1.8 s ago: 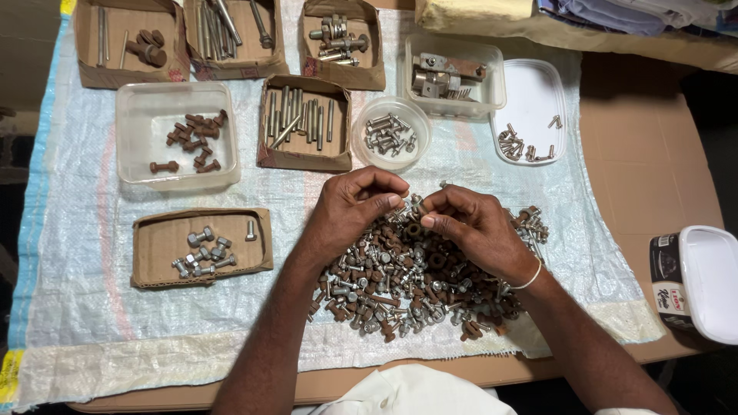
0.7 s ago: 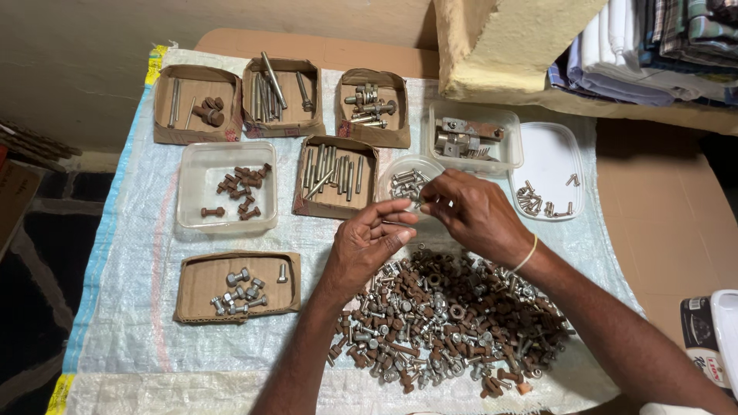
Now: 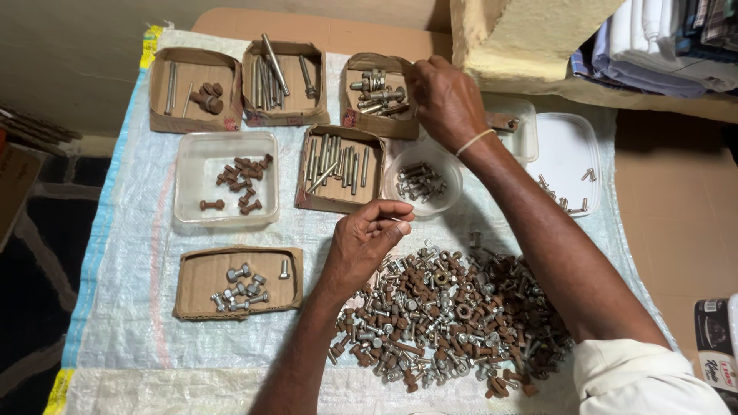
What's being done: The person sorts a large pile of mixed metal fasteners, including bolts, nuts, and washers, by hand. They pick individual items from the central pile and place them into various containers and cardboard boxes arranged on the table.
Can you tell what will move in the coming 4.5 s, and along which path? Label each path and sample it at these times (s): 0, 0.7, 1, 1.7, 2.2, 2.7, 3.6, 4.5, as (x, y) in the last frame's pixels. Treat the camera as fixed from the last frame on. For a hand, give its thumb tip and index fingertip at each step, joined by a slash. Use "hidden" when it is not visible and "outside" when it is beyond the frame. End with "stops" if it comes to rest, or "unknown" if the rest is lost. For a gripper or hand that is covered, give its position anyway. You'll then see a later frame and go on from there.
short rusty bolt with nut: hidden hidden hidden hidden (446, 267) (450, 264) (311, 192) hidden
left hand: (407, 229)/(407, 210) (417, 247)/(421, 231) (421, 260)/(425, 245) (417, 261)/(422, 248) (421, 260)/(426, 250) (420, 263)/(425, 251) (404, 257)/(404, 241) (387, 256)/(408, 249)
right hand: (420, 86)/(417, 82) (504, 259)/(502, 247) (487, 290)/(481, 275) (448, 289)/(437, 272) (454, 278)/(445, 262) (451, 277)/(440, 255) (317, 207)/(310, 190) (446, 260)/(446, 243)

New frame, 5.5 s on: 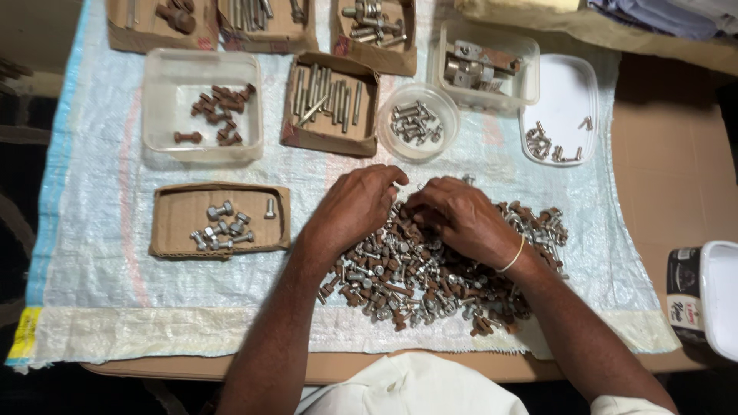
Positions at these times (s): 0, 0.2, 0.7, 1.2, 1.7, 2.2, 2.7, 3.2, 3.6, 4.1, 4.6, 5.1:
short rusty bolt with nut: hidden hidden hidden hidden (438, 196) (437, 188) (427, 161) (366, 80) (281, 85) (180, 91) stops
short rusty bolt with nut: hidden hidden hidden hidden hidden hidden hidden hidden hidden hidden (405, 223) (429, 178)
left hand: (391, 195)/(401, 183) (394, 196)/(401, 182) (393, 194)/(399, 189) (409, 190)/(410, 178) (426, 202)/(430, 191) (422, 198)/(427, 181) (411, 179)/(415, 160) (398, 171)/(404, 149) (399, 174)/(390, 177) (397, 178)/(398, 164) (396, 184)/(395, 172) (423, 190)/(425, 176)
right hand: (418, 218)/(410, 203) (438, 207)/(430, 199) (435, 256)/(434, 238) (414, 265)/(414, 252) (446, 208)/(450, 196) (446, 203)/(448, 181) (428, 174)/(430, 156) (355, 92)/(357, 77) (193, 57)/(185, 26) (416, 138)/(420, 124) (418, 232)/(409, 220) (443, 180)/(439, 174)

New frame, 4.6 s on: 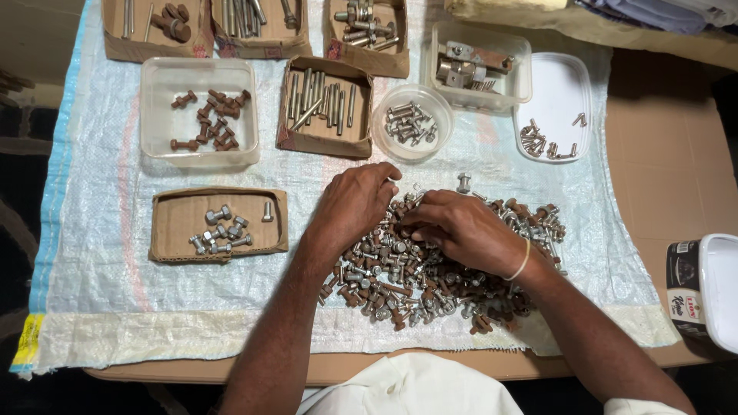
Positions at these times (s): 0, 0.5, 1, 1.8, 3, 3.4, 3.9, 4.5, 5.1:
thin metal pin: hidden hidden hidden hidden hidden hidden hidden (428, 187) (411, 177)
short rusty bolt with nut: (404, 227) (427, 182) (427, 184) hidden hidden hidden hidden hidden hidden
long rusty bolt: (394, 288) (394, 288) (394, 288) (394, 288) (394, 288) (410, 270) (431, 244) (438, 204) (437, 173)
left hand: (394, 189)/(393, 178) (420, 194)/(422, 180) (418, 194)/(419, 178) (407, 167)/(404, 161) (407, 173)/(405, 166) (408, 174)/(407, 166) (412, 177)/(411, 171) (426, 198)/(432, 182) (425, 190)/(428, 169)
right hand: (417, 236)/(408, 224) (440, 184)/(436, 178) (429, 197)/(429, 179) (374, 123)/(371, 110) (412, 294)/(408, 282) (405, 303)/(412, 293) (428, 245)/(428, 246) (438, 206)/(434, 183) (443, 167)/(446, 156)

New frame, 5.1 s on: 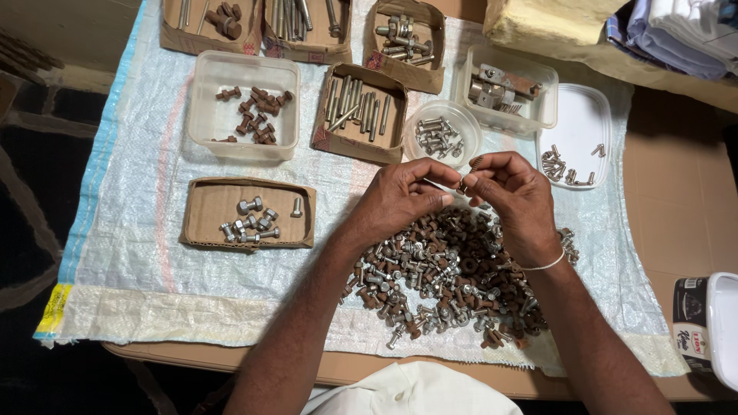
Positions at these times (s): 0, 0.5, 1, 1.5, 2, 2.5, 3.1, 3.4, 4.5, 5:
thin metal pin: (438, 187) (418, 164) (413, 162) hidden hidden hidden hidden hidden (408, 171) (407, 171)
long rusty bolt: (462, 186) (449, 145) (436, 93) (323, 95) (294, 91) (282, 92) (261, 94) (238, 88) (380, 94) (323, 89)
left hand: (450, 200)/(455, 180) (436, 174)/(439, 154) (433, 170)/(433, 157) (429, 172)/(414, 159) (425, 173)/(409, 165) (417, 172)/(405, 167) (413, 171)/(405, 163) (412, 172)/(401, 165) (426, 174)/(422, 174) (427, 175)/(423, 171)
right hand: (470, 179)/(474, 169) (455, 140)/(458, 130) (444, 96)/(445, 82) (331, 91)/(331, 83) (301, 92)/(303, 84) (285, 94)/(289, 86) (264, 94)/(267, 84) (246, 94)/(248, 83) (383, 96)/(382, 79) (329, 92)/(325, 76)

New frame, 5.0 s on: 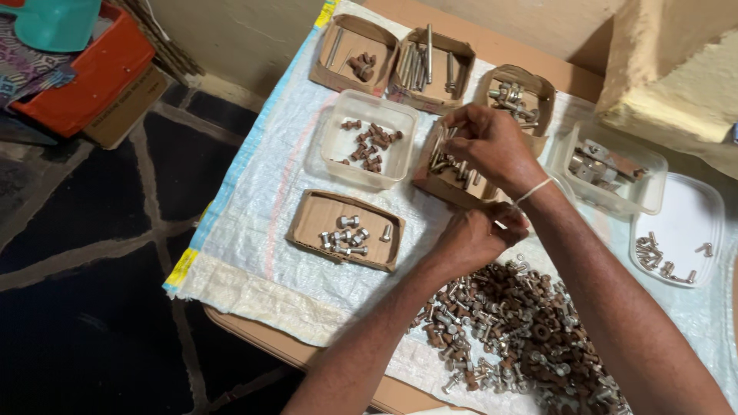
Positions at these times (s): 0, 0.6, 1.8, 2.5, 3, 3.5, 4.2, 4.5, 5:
long rusty bolt: (445, 141) hidden hidden hidden (357, 158) stops
short rusty bolt with nut: hidden hidden hidden hidden hidden hidden (457, 348) (457, 348) (502, 314)
right hand: (449, 144)/(448, 130) (474, 152)/(474, 128) (554, 295)/(557, 282) (560, 303)/(560, 283) (567, 321)/(575, 296) (463, 385)/(455, 339) (502, 354)/(509, 337) (540, 347)/(545, 335) (453, 369)/(460, 356)

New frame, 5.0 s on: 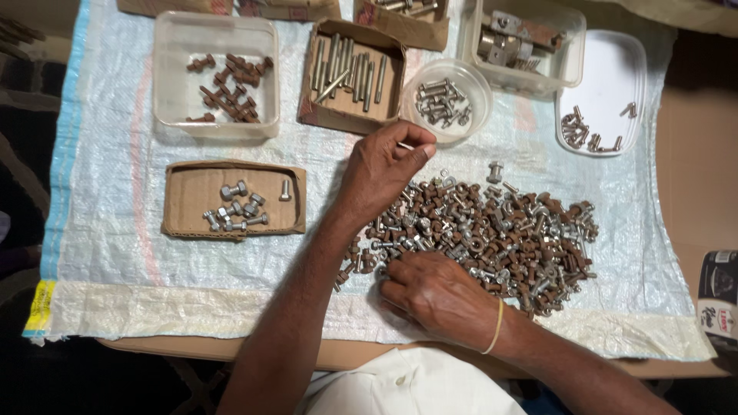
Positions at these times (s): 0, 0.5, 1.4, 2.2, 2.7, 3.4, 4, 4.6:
short rusty bolt with nut: (422, 243) (464, 191) (460, 171) hidden hidden hidden hidden hidden
left hand: (432, 152)/(428, 147) (451, 179)/(461, 177) (445, 173)/(449, 168) (449, 166)/(440, 170) (443, 167)/(445, 164) (448, 167)/(448, 163) (470, 212)/(469, 198) (469, 207)/(470, 194)
right hand: (389, 307)/(393, 292) (472, 203)/(470, 184) (475, 185)/(480, 182) (336, 76)/(339, 55) (516, 193)/(518, 176) (471, 252)/(463, 232) (485, 219)/(490, 207) (485, 215)/(487, 205)

